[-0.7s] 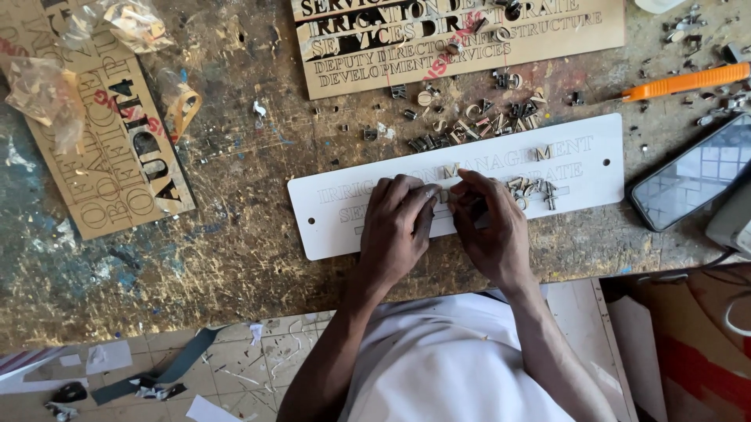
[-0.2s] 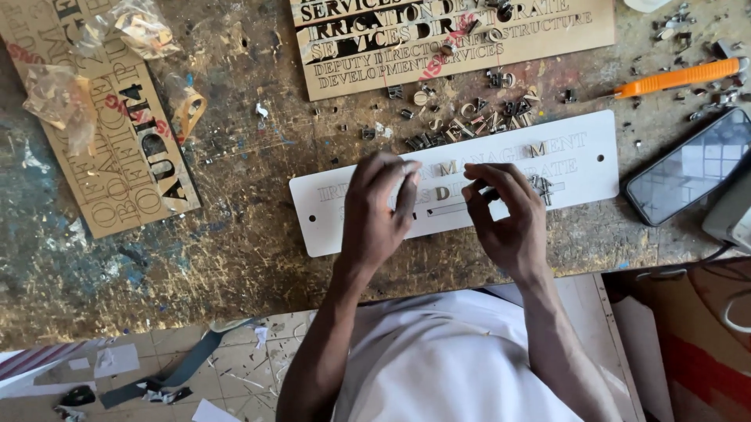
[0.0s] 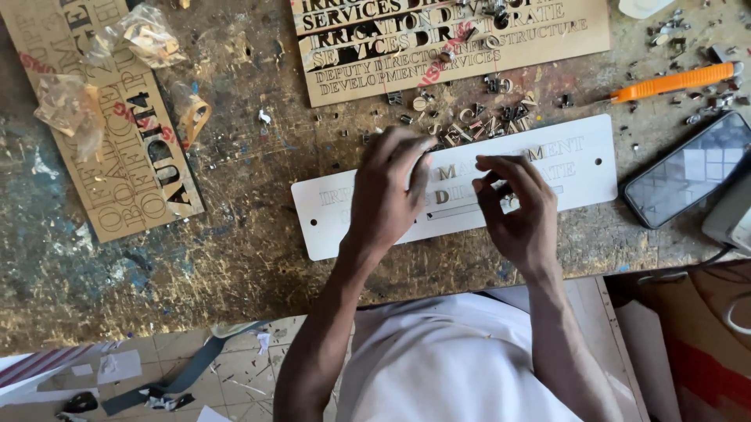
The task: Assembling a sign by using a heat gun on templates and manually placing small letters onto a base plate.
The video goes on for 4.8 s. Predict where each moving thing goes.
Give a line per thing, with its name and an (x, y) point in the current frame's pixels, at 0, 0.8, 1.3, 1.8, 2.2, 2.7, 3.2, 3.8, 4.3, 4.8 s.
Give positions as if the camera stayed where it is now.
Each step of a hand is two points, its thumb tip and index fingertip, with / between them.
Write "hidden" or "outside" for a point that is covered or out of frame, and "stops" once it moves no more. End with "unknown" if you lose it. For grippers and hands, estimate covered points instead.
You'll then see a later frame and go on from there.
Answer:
bunch of small metallic letters: (528, 192) (528, 192) (528, 192) (528, 192) (547, 189) (537, 204) (526, 214) (521, 221) (538, 218) (530, 223)
small metallic cut-out letter: hidden (503, 127) (526, 135) (570, 153) hidden hidden hidden hidden hidden hidden
left hand: (424, 154)/(434, 144) (504, 140)/(492, 131) (531, 145)/(520, 131) (518, 185)/(521, 162) (524, 213)/(530, 172) (523, 220)/(527, 189) (518, 231)/(526, 197) (528, 231)/(520, 211) (537, 228)/(534, 209) (529, 228)/(532, 207)
right hand: (478, 179)/(476, 159) (512, 146)/(514, 126) (527, 149)/(526, 133) (569, 158)/(573, 139) (564, 195)/(562, 176) (548, 208)/(547, 189) (537, 219)/(535, 201) (543, 191)/(544, 173) (546, 213)/(547, 195) (544, 218)/(545, 198)

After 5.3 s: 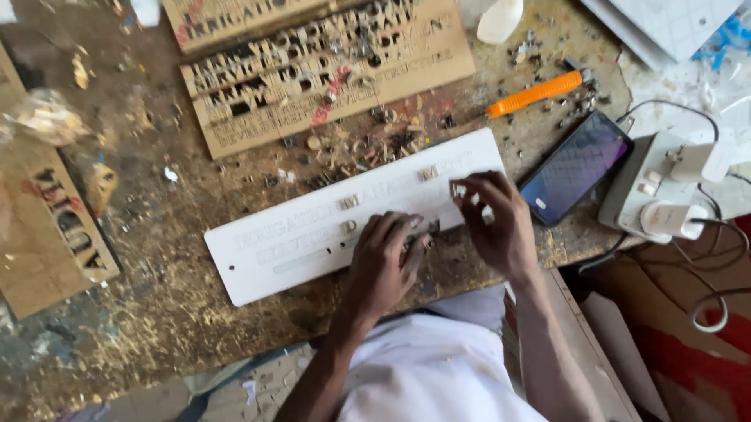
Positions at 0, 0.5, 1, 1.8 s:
bunch of small metallic letters: (422, 234) (416, 229) (411, 222) (404, 224)
small metallic letter E: (459, 190) (447, 165) stops
left hand: (427, 234)/(423, 220) (434, 224)/(431, 211) (433, 220)/(429, 209) (430, 218)/(430, 207)
right hand: (460, 196)/(452, 181) (458, 169)/(445, 160) (449, 173)/(439, 159) (450, 172)/(441, 156)

